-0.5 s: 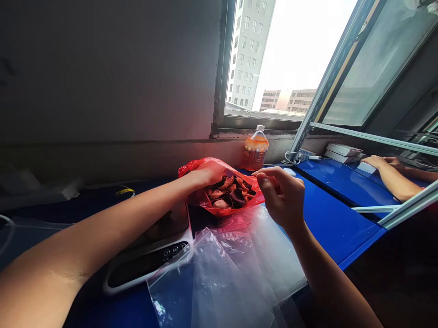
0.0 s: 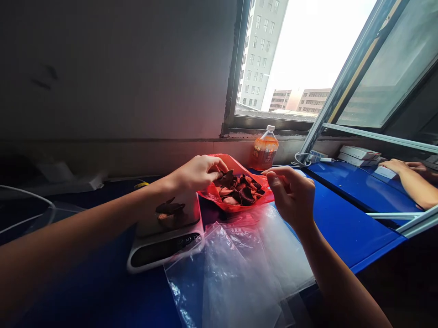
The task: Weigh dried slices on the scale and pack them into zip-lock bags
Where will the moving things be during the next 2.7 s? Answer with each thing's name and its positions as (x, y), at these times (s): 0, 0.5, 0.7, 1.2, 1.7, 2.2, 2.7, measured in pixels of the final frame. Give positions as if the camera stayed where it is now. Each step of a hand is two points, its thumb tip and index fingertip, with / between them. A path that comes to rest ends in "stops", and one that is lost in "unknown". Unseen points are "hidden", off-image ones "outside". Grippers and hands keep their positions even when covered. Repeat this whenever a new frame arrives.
tan dried slice: (219, 173) (166, 203) (137, 220) (150, 223) stops
right hand: (268, 174)/(266, 182) (241, 194)/(239, 201) (231, 200)/(228, 206) (216, 220)/(215, 229) (211, 258)/(195, 243) (207, 253)/(208, 255) (210, 252)/(210, 254)

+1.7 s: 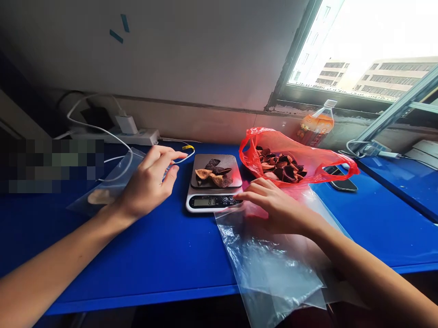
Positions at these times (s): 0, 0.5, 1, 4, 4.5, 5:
left hand: (177, 165)/(187, 158) (183, 173)/(195, 171) (187, 169)/(184, 160) (291, 305)/(287, 249) (261, 272)/(278, 242) (270, 236)/(273, 224)
right hand: (246, 214)/(235, 199) (244, 209)/(244, 211) (245, 209)/(246, 211) unknown

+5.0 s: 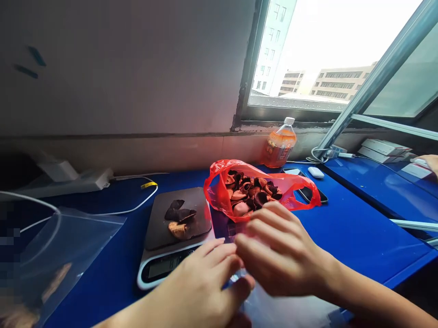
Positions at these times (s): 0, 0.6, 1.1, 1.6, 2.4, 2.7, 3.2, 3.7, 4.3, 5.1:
red plastic bag of dried slices: (252, 191) (253, 187) (254, 185) (252, 186) (253, 185) (251, 186) (255, 188) (258, 191) (263, 206) (261, 212)
small pale dried slice: hidden hidden hidden hidden hidden hidden hidden hidden (179, 230) (157, 243)
left hand: (251, 313)/(254, 286) (251, 173)/(252, 180) (254, 174)/(259, 180) (244, 186)/(247, 184) (246, 188)/(237, 193) (250, 199)/(247, 197) (262, 199)/(262, 200) (271, 196)/(273, 198) (177, 236)/(177, 218) (160, 243)/(160, 232)
right hand: (245, 263)/(242, 268) (251, 224)/(246, 216) (252, 227)/(245, 217) (253, 233)/(244, 214) (255, 217)/(256, 219) (256, 217)/(257, 218) (255, 218)/(255, 218) (256, 219)/(259, 220) (250, 222)/(257, 221) (254, 228)/(253, 221)

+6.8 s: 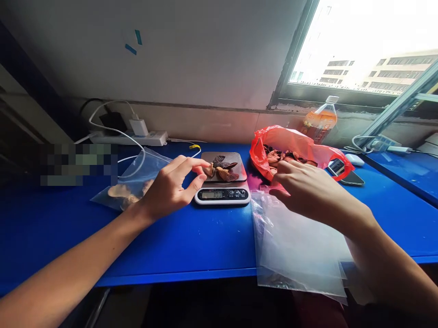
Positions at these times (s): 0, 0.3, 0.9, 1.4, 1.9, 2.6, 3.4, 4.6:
clear zip-lock bag: (294, 241) (293, 242) (291, 239) (293, 238) (286, 246) (273, 272) (268, 271) (239, 256)
left hand: (201, 176)/(208, 169) (197, 173)/(203, 168) (199, 174)/(205, 169) (197, 174)/(203, 168) (211, 194)/(229, 187) (227, 219)/(229, 220) (219, 211)/(220, 224) (209, 215)/(197, 223)
right hand: (271, 192)/(277, 192) (268, 197)/(270, 202) (266, 197)/(258, 195) (268, 196)/(260, 196) (262, 188)/(261, 196) (245, 211)/(251, 221) (232, 216)/(231, 225) (241, 181)/(233, 181)

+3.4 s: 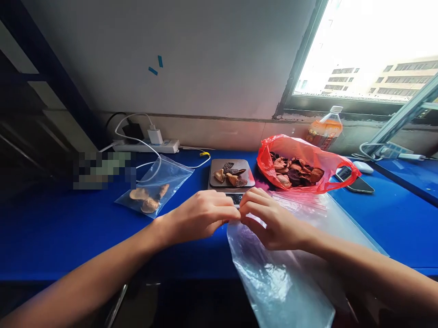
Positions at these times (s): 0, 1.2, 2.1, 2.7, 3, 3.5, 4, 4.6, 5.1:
clear zip-lock bag: (279, 272) (250, 258) (229, 265) (229, 271) (229, 272) (225, 274) (224, 274) (221, 282) (214, 289)
curled tan dried slice: (233, 179) (233, 179) (239, 221) (242, 247) (242, 247) (238, 253) (237, 251) (236, 262) (229, 281)
dark brown dried slice: (238, 171) (238, 171) (238, 171) (241, 174) (242, 177) (238, 231) (236, 232) hidden hidden
dark brown dried slice: (228, 167) (228, 167) (228, 167) (228, 167) (228, 167) (228, 167) (242, 179) (237, 236) (230, 247)
left hand: (232, 212)/(233, 225) (225, 215)/(213, 222) (229, 211)/(228, 216) (231, 214)/(225, 219) (229, 214)/(226, 219) (231, 213)/(227, 219) (229, 214)/(225, 220) (226, 221)/(224, 226) (225, 224)/(221, 228)
right hand: (243, 218)/(243, 226) (251, 185)/(243, 185) (249, 208)/(240, 208) (246, 171)/(244, 176) (249, 174)/(246, 178) (240, 207)/(234, 206) (237, 190)/(233, 181) (238, 215)/(240, 211) (220, 176)/(217, 168)

